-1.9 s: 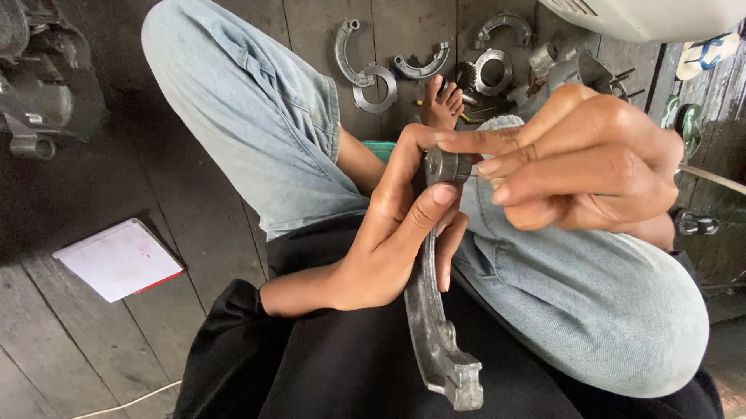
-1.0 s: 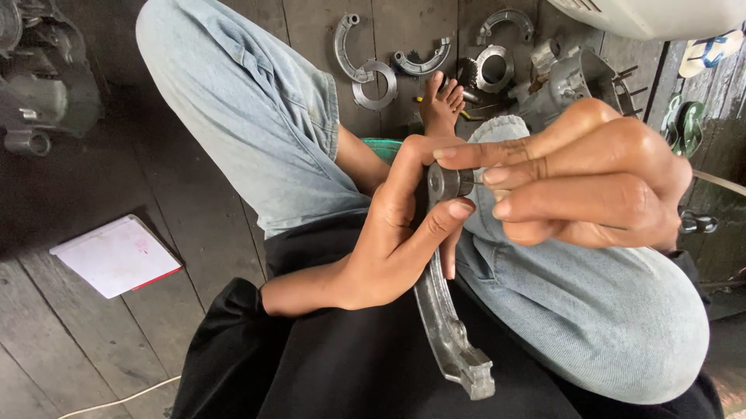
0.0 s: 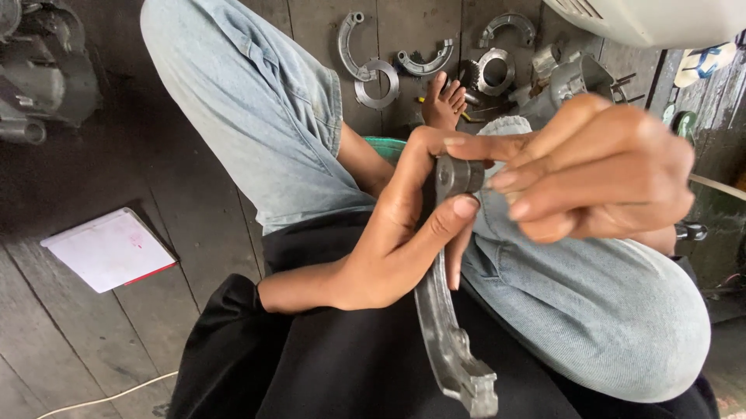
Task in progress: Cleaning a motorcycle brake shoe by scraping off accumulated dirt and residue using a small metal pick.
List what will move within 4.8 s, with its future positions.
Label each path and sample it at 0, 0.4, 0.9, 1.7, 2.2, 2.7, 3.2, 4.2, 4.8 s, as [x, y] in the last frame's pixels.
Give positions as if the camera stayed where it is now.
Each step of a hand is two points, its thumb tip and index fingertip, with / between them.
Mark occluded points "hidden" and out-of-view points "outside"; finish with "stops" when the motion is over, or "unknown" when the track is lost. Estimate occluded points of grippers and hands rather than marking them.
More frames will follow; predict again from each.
curved metal brake shoe: [434, 296] [426, 290] [426, 295] [486, 308] [495, 318] [495, 321] [496, 318] [486, 282] [480, 278]
thin metal pick: [490, 190] [518, 159] [542, 157] [510, 146] [516, 164] [505, 180] [510, 167] [486, 168] [471, 169]
left hand: [469, 198]/[473, 160] [445, 182]/[481, 149] [447, 185]/[488, 132] [454, 198]/[469, 99] [467, 212]/[478, 121] [459, 207]/[478, 117] [491, 236]/[479, 115] [466, 186]/[467, 91] [458, 177]/[470, 93]
right hand: [499, 202]/[519, 207] [548, 164]/[550, 166] [547, 166]/[539, 144] [519, 155]/[535, 150] [535, 193]/[545, 180] [522, 215]/[527, 192] [516, 184]/[527, 173] [481, 187]/[490, 173] [473, 173]/[475, 172]

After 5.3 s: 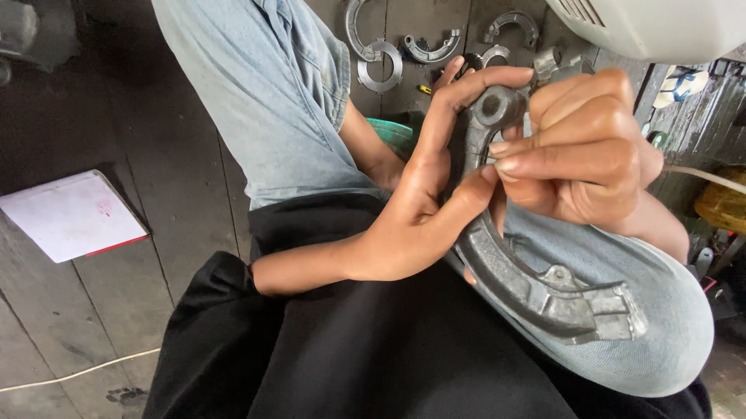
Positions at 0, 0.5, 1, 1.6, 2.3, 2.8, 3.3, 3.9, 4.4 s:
curved metal brake shoe: [501, 270] [499, 275] [475, 288] [436, 259] [470, 268] [466, 262] [428, 239] [419, 238] [416, 234]
thin metal pick: [493, 159] [494, 140] [534, 151] [543, 158] [517, 135] [508, 142] [484, 164] [473, 187] [482, 198]
left hand: [495, 172]/[507, 68] [494, 182]/[496, 70] [492, 199]/[511, 90] [474, 191]/[524, 91] [483, 173]/[499, 73] [476, 191]/[494, 67] [411, 120]/[497, 84] [391, 120]/[507, 98] [376, 142]/[533, 146]
right hand: [503, 148]/[511, 160] [492, 154]/[512, 150] [541, 168]/[569, 159] [544, 173]/[568, 163] [516, 163]/[538, 149] [514, 189]/[532, 161] [486, 206]/[502, 189] [482, 229]/[498, 207] [488, 230]/[513, 219]

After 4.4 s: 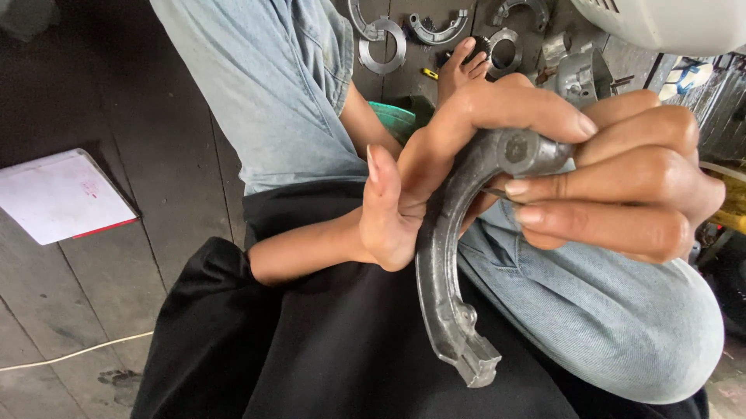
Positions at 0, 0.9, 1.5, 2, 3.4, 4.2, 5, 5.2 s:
curved metal brake shoe: [438, 239] [436, 244] [436, 237] [408, 177] [396, 157] [411, 127] [507, 243] [493, 247]
thin metal pick: [504, 197] [509, 203] [509, 205] [600, 178] [559, 228] hidden hidden [550, 215]
left hand: [397, 132]/[582, 147] [442, 192]/[474, 204] [471, 234]/[534, 272] [299, 139]/[290, 83] [319, 83]/[280, 54] [336, 142]/[273, 113] [522, 210]/[557, 133] [532, 199]/[567, 118]
right hand: [508, 231]/[537, 221] [541, 226]/[564, 225] [533, 227]/[553, 222] [610, 173]/[613, 168] [592, 235]/[602, 216] [501, 172]/[525, 153] [604, 215]/[626, 206] [555, 212]/[576, 214]

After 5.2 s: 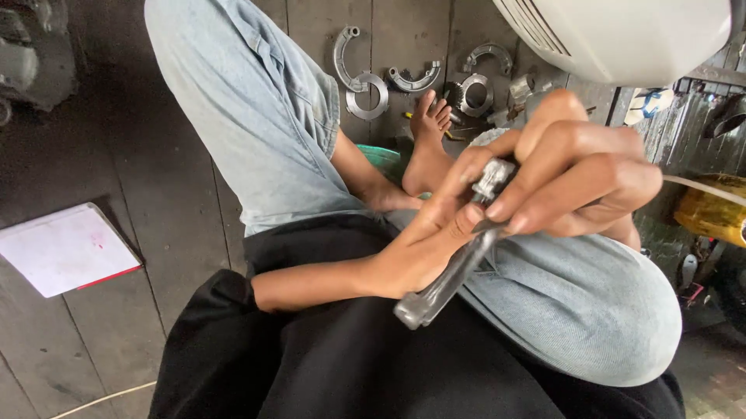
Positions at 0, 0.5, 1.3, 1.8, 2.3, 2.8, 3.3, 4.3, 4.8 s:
curved metal brake shoe: [460, 258] [447, 227] [450, 234] [447, 229] [442, 230] [439, 233] [430, 229] [425, 228] [424, 228]
thin metal pick: [504, 226] [542, 211] [584, 195] [577, 204] [567, 210] [566, 211] [560, 205] [551, 196] [551, 197]
left hand: [488, 214]/[509, 146] [477, 221]/[471, 164] [479, 238]/[454, 179] [469, 227]/[447, 170] [467, 231]/[444, 171] [465, 232]/[442, 177] [461, 224]/[441, 171] [456, 215]/[439, 163] [461, 214]/[440, 163]
right hand: [507, 223]/[523, 223] [550, 220]/[564, 206] [513, 212]/[576, 173] [510, 229]/[537, 219] [511, 245]/[526, 221] [514, 246]/[522, 221] [502, 236]/[517, 213] [489, 224]/[511, 199] [482, 222]/[516, 200]

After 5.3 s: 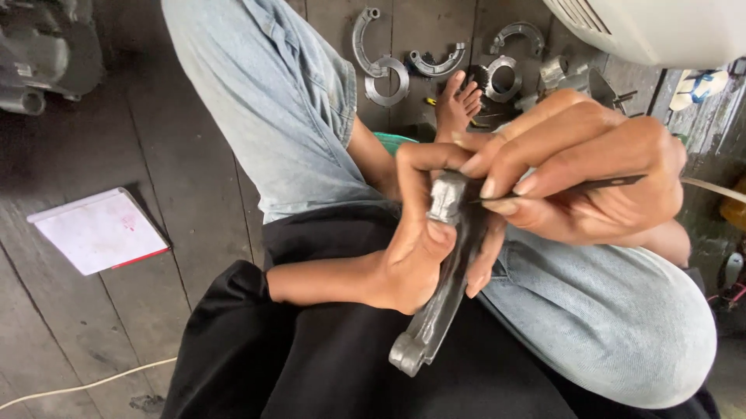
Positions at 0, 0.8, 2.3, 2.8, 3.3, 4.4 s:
curved metal brake shoe: [452, 274] [464, 267] [468, 263] stops
thin metal pick: [565, 189] [525, 218] [498, 190] [498, 186] stops
left hand: [431, 230]/[461, 174] [428, 219]/[469, 163] [466, 216]/[471, 139] [449, 215]/[473, 150] [457, 215]/[471, 149] [459, 211]/[473, 142]
right hand: [499, 214]/[527, 197] [480, 233]/[526, 211] [493, 201]/[533, 179] [494, 201]/[546, 172] [492, 199]/[546, 171] [492, 194]/[547, 167]

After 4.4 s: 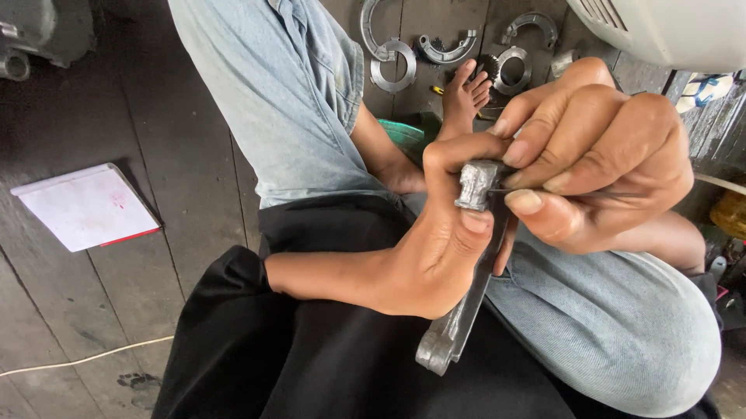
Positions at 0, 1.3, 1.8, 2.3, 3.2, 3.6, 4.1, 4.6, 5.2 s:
curved metal brake shoe: [484, 268] [476, 261] [471, 259] [470, 259] [467, 257] [466, 261] [464, 267] [464, 269] [446, 249]
thin metal pick: [519, 189] [512, 182] [517, 178] [509, 178] [532, 195] [519, 181] [536, 185] [551, 192] [510, 220]
left hand: [483, 217]/[498, 143] [475, 201]/[489, 135] [476, 199]/[495, 133] [470, 202]/[488, 136] [461, 200]/[482, 136] [471, 203]/[486, 135] [480, 205]/[502, 147] [479, 208]/[504, 153] [433, 208]/[501, 172]
right hand: [513, 199]/[574, 174] [496, 185]/[553, 180] [505, 174]/[571, 170] [495, 183]/[554, 177] [490, 200]/[554, 198] [504, 186]/[567, 181] [512, 190]/[576, 181] [512, 194]/[574, 182] [498, 246]/[556, 233]

